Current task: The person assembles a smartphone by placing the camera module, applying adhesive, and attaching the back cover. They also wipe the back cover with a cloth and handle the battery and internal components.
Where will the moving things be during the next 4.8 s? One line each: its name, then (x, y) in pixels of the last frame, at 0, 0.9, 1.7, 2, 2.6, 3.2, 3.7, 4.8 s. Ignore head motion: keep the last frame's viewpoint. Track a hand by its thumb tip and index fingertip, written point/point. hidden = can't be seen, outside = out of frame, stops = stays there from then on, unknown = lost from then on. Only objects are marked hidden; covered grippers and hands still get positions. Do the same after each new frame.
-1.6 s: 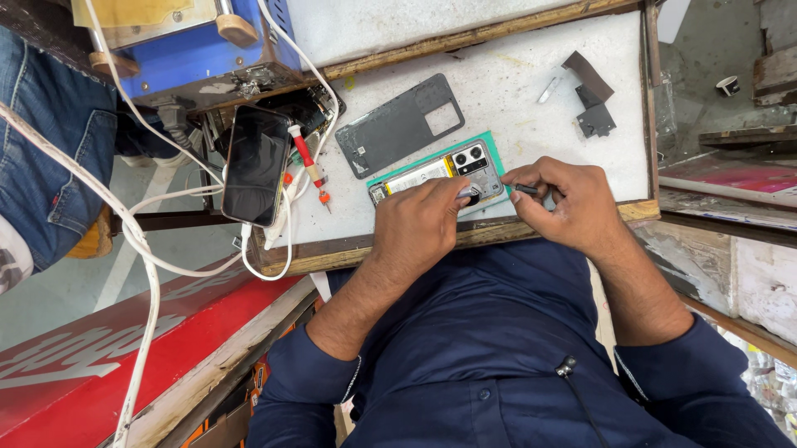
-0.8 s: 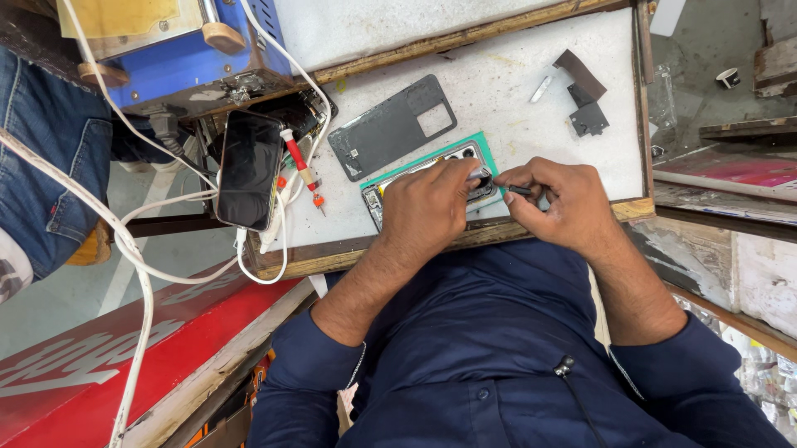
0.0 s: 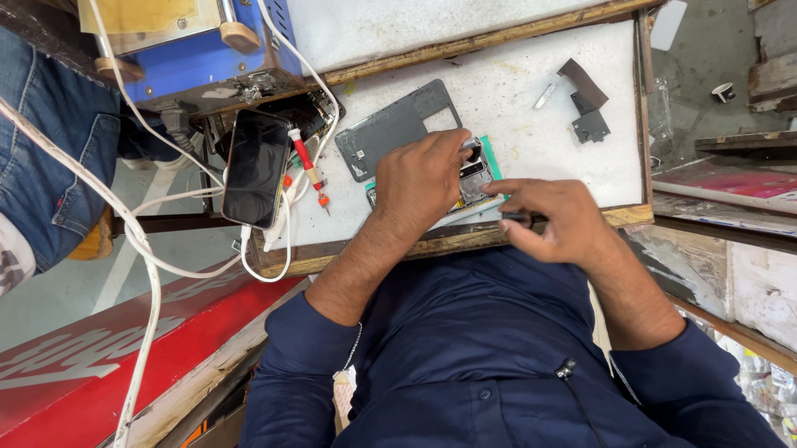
smartphone body: (476, 185) (457, 180) (438, 189) (435, 191) (434, 190) (435, 190) (433, 192) (435, 180)
black glue tube: (471, 149) (451, 145) (423, 155) (408, 161) (377, 176) (370, 181) (353, 203) (360, 203)
left hand: (463, 153)/(466, 136) (444, 149)/(446, 133) (419, 158)/(417, 142) (405, 164)/(401, 150) (373, 178)/(368, 164) (367, 182)/(360, 169) (353, 205)/(344, 193) (365, 211)/(371, 206)

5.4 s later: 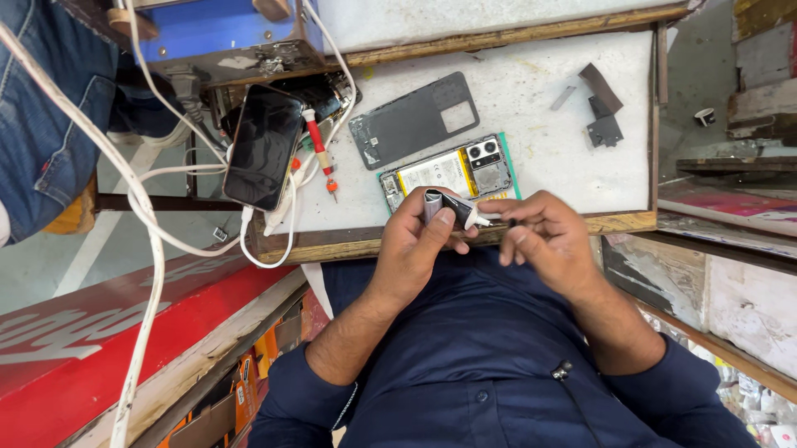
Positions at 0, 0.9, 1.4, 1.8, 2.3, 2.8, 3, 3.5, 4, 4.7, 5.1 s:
black glue cap: (517, 224) (502, 234) (500, 233) (500, 233) (498, 234) (494, 221) (494, 220) (497, 224) (494, 225) stops
left hand: (447, 212)/(460, 203) (442, 217)/(455, 205) (441, 217)/(454, 204) (441, 218)/(454, 205) (442, 221)/(450, 207) (450, 220)/(441, 200) (453, 222)/(443, 202) (446, 223)/(454, 203) (442, 218)/(453, 201) (450, 222)/(449, 204) (456, 227)/(456, 206)
right hand: (515, 230)/(515, 220) (500, 241)/(500, 229) (497, 241)/(498, 227) (498, 240)/(497, 228) (493, 241)/(495, 228) (489, 224)/(494, 211) (491, 220)/(498, 210) (500, 226)/(499, 211) (496, 227)/(496, 213) (488, 221)/(495, 210) (479, 232)/(483, 215)

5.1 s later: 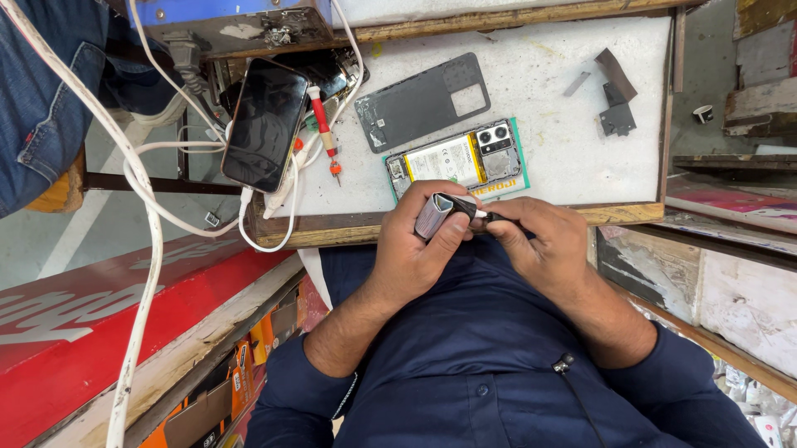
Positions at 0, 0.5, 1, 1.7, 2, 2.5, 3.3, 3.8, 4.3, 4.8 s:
orange back cover with dark inside: (421, 102) (421, 102) (421, 102) (421, 102) (421, 102) (421, 102) (432, 101) (277, 123) (288, 110) (459, 167)
black glue tube: (447, 208) (437, 199) (440, 201) (447, 212) (455, 211) (480, 103) hidden hidden hidden hidden
left hand: (462, 215)/(462, 194) (444, 208)/(452, 187) (449, 210)/(457, 189) (465, 218)/(463, 196) (475, 217)/(472, 189) (425, 190)/(399, 139) (412, 119)/(407, 89) (313, 190)/(292, 118) (277, 186)/(341, 128) (445, 215)/(446, 175)
right hand: (484, 221)/(488, 205) (497, 217)/(495, 200) (494, 220)/(493, 201) (487, 219)/(498, 201) (499, 218)/(482, 216) (535, 98)/(506, 138) (568, 9)/(568, 43) (575, 103)/(585, 123) (586, 102)/(583, 115) (561, 107)/(549, 105)

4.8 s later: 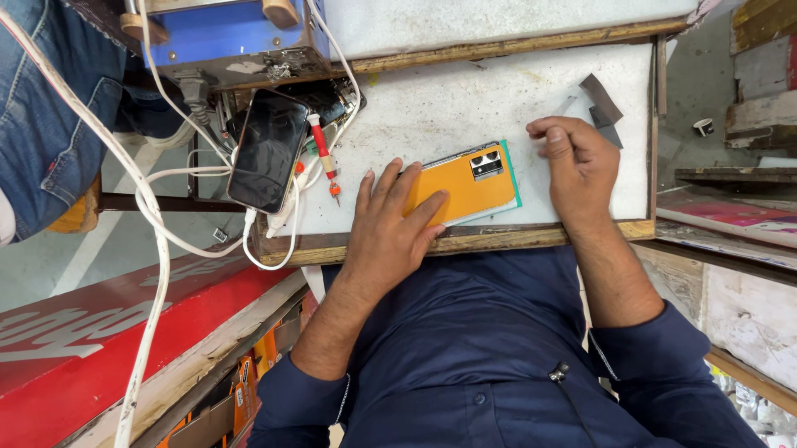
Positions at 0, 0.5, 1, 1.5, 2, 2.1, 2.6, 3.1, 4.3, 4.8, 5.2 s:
left hand: (443, 232)/(442, 193) (443, 225)/(441, 185) (449, 221)/(449, 189) (476, 233)/(450, 168) (431, 228)/(377, 173) (386, 220)/(348, 177) (414, 220)/(398, 187) (446, 218)/(433, 186) (447, 214)/(449, 166) (442, 259)/(416, 198) (423, 224)/(394, 179)
right hand: (551, 128)/(540, 126) (506, 162)/(498, 143) (495, 185)/(489, 153) (476, 191)/(473, 154) (473, 189)/(473, 152) (470, 191)/(469, 154) (471, 194)/(462, 166) (465, 206)/(462, 172) (461, 258)/(470, 200) (452, 265)/(451, 207) (454, 264)/(455, 206)

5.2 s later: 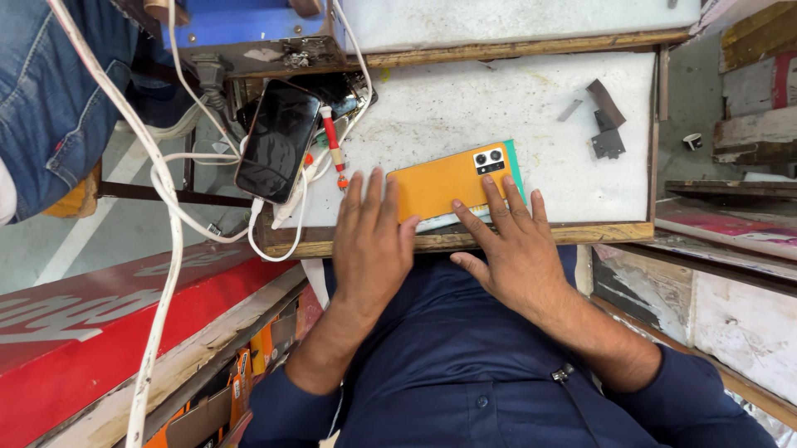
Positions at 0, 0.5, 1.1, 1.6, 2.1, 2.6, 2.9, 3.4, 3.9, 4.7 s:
smartphone body: (450, 183) (451, 182) (451, 185) (451, 183) (460, 179) (456, 183) (452, 176) (470, 156) (478, 173) (468, 178)
phone screen panel with green backing: hidden hidden hidden hidden hidden hidden hidden (470, 151) (478, 173) (468, 178)
left hand: (426, 222)/(400, 176) (388, 147)/(399, 107) (380, 147)/(392, 127) (367, 181)/(380, 179) (445, 197)/(446, 154) (447, 198)/(444, 158) (444, 188)/(435, 151) (450, 191)/(457, 169) (455, 192)/(437, 147) (451, 195)/(445, 171)
right hand: (455, 263)/(458, 206) (455, 260)/(457, 204) (457, 259)/(456, 202) (459, 257)/(457, 201) (454, 265)/(456, 200) (451, 268)/(455, 204) (450, 249)/(452, 191) (483, 198)/(492, 143) (504, 157)/(488, 138) (487, 174)/(496, 159)

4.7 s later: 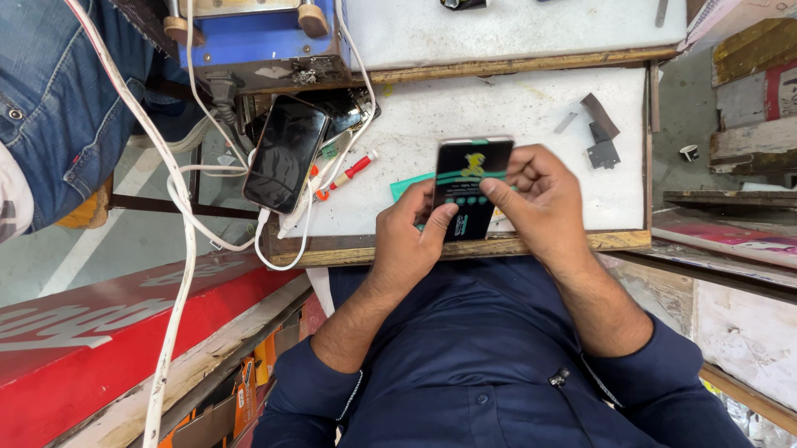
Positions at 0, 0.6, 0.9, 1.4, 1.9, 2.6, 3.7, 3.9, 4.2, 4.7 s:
smartphone body: (468, 189) (459, 181) (447, 177) (423, 180) (411, 184) (431, 184) (444, 186) (450, 182) (459, 179) (464, 180)
phone screen panel with green backing: (468, 189) (459, 181) (447, 177) (420, 183) (408, 189) (427, 185) (440, 189) (433, 191) (426, 195) (415, 195)
left hand: (452, 206)/(446, 183) (450, 199)/(444, 180) (440, 194)/(433, 177) (466, 207)/(406, 148) (438, 203)/(393, 149) (455, 198)/(411, 151) (449, 210)/(432, 145) (434, 216)/(432, 149) (422, 218)/(436, 161) (435, 207)/(424, 161)
right hand: (486, 186)/(495, 171) (480, 197)/(482, 180) (476, 206)/(481, 192) (469, 210)/(469, 193) (458, 224)/(466, 208) (458, 230)/(452, 190) (472, 233)/(459, 181) (479, 227)/(463, 177) (498, 218)/(467, 181) (502, 211)/(470, 179)

